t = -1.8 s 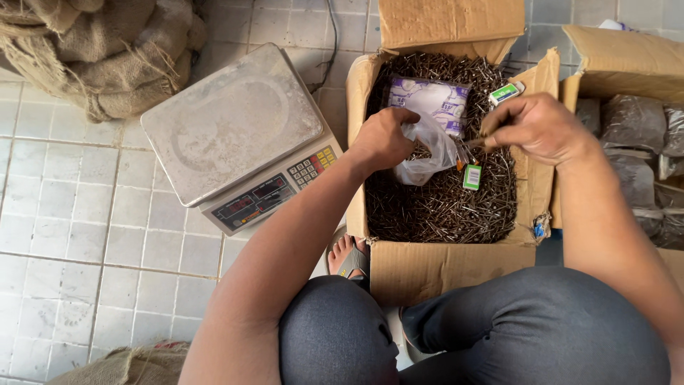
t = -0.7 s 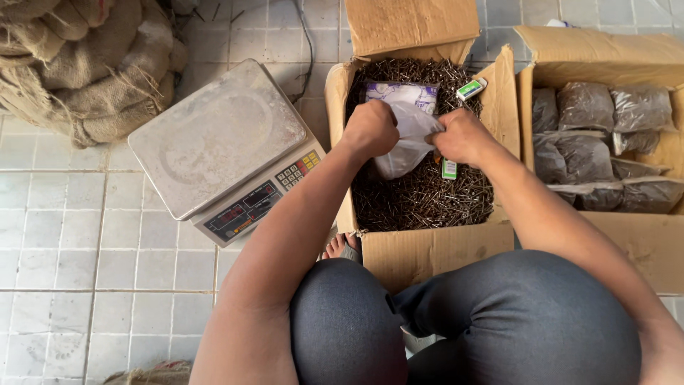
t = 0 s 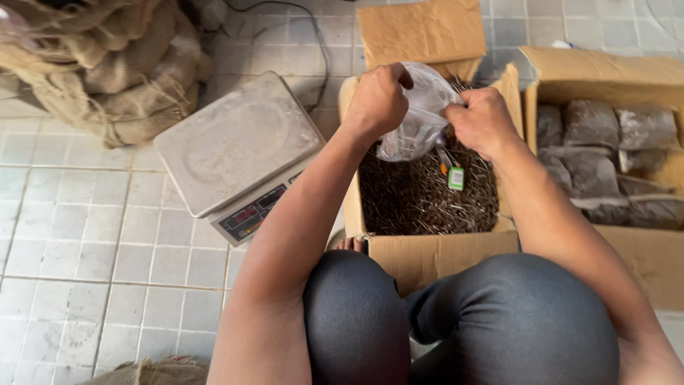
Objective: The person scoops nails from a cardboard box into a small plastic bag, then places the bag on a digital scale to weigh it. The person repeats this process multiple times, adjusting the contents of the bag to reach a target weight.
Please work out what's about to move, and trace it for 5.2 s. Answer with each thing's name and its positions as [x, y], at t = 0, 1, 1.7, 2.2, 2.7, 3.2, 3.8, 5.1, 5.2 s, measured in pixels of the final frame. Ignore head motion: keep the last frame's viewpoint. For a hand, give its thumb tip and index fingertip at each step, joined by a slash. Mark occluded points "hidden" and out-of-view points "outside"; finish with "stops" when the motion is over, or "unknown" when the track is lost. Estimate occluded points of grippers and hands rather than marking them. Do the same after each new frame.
small clear plastic bag of nails: [415, 118] [196, 140] [203, 148] [204, 147] [204, 148] [204, 149] [205, 149] [343, 104] [378, 112]
left hand: [386, 95]/[409, 87] [152, 129]/[169, 116] [183, 125]/[193, 125] [180, 125]/[183, 123] [176, 126]/[179, 121] [176, 125]/[179, 121] [177, 125]/[181, 121] [313, 81]/[332, 75] [356, 92]/[372, 87]
right hand: [449, 112]/[448, 124] [219, 111]/[224, 126] [190, 129]/[195, 97] [200, 125]/[200, 107] [197, 118]/[198, 98] [197, 119]/[198, 101] [198, 118]/[200, 102] [373, 80]/[371, 85] [417, 95]/[415, 101]

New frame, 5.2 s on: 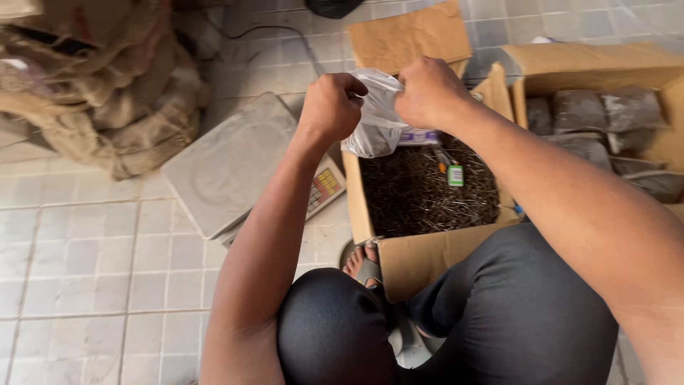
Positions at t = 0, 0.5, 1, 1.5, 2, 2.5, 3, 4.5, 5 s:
small clear plastic bag of nails: [373, 118] [428, 160] [403, 177] [396, 177] [395, 178] [402, 171] [401, 168] [361, 100] [218, 151]
left hand: [350, 101]/[364, 95] [408, 152]/[414, 153] [405, 154]/[398, 150] [393, 167]/[395, 159] [390, 161]/[394, 155] [384, 162]/[387, 150] [381, 155]/[387, 148] [316, 84]/[334, 73] [174, 152]/[188, 138]
right hand: [408, 97]/[407, 104] [458, 145]/[464, 153] [413, 172]/[409, 172] [402, 170]/[407, 175] [404, 172]/[404, 172] [416, 143]/[409, 138] [441, 160]/[435, 160] [379, 73]/[385, 72] [232, 117]/[238, 117]

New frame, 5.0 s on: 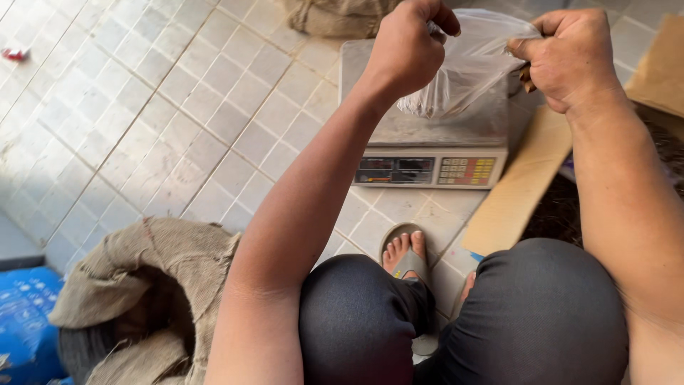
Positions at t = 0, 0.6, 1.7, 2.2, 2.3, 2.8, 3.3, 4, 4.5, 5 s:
small clear plastic bag of nails: [462, 70] [427, 82] [430, 108] [431, 109] [430, 121] [427, 123] [426, 114] [429, 88] [414, 101] [405, 110]
left hand: [428, 40]/[455, 35] [413, 66]/[404, 47] [422, 77]/[420, 88] [433, 85]/[418, 79] [429, 102]/[414, 82] [416, 98]/[407, 111] [412, 125]/[418, 122] [407, 62]/[405, 49] [414, 87]/[390, 79] [395, 130]/[376, 81]
right hand: [502, 40]/[513, 46] [445, 65]/[455, 51] [430, 126]/[423, 75] [429, 106]/[434, 73] [433, 115]/[432, 75] [449, 97]/[456, 92] [441, 121]/[443, 98] [431, 128]/[450, 64] [425, 97]/[423, 78] [445, 139]/[453, 84]

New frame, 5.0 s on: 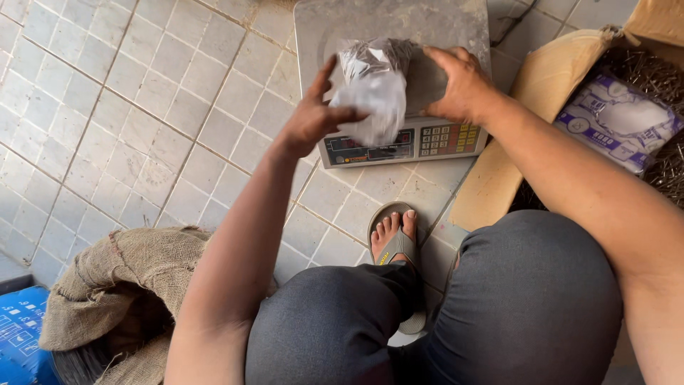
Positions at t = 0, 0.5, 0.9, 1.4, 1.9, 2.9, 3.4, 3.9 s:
small clear plastic bag of nails: [371, 88] [371, 98] [372, 98] [370, 100] [395, 34] [380, 21] [385, 72] [383, 57]
left hand: [360, 114]/[334, 54] [333, 147]/[328, 81] [343, 140]/[337, 77] [335, 144]/[331, 76] [370, 30]/[370, 42] [381, 65]/[369, 55] [378, 87]/[361, 50] [381, 87]/[354, 37]
right hand: [421, 115]/[427, 47] [416, 129]/[419, 52] [417, 125]/[420, 48] [413, 126]/[412, 49] [415, 34]/[414, 46] [383, 76]/[403, 44] unknown

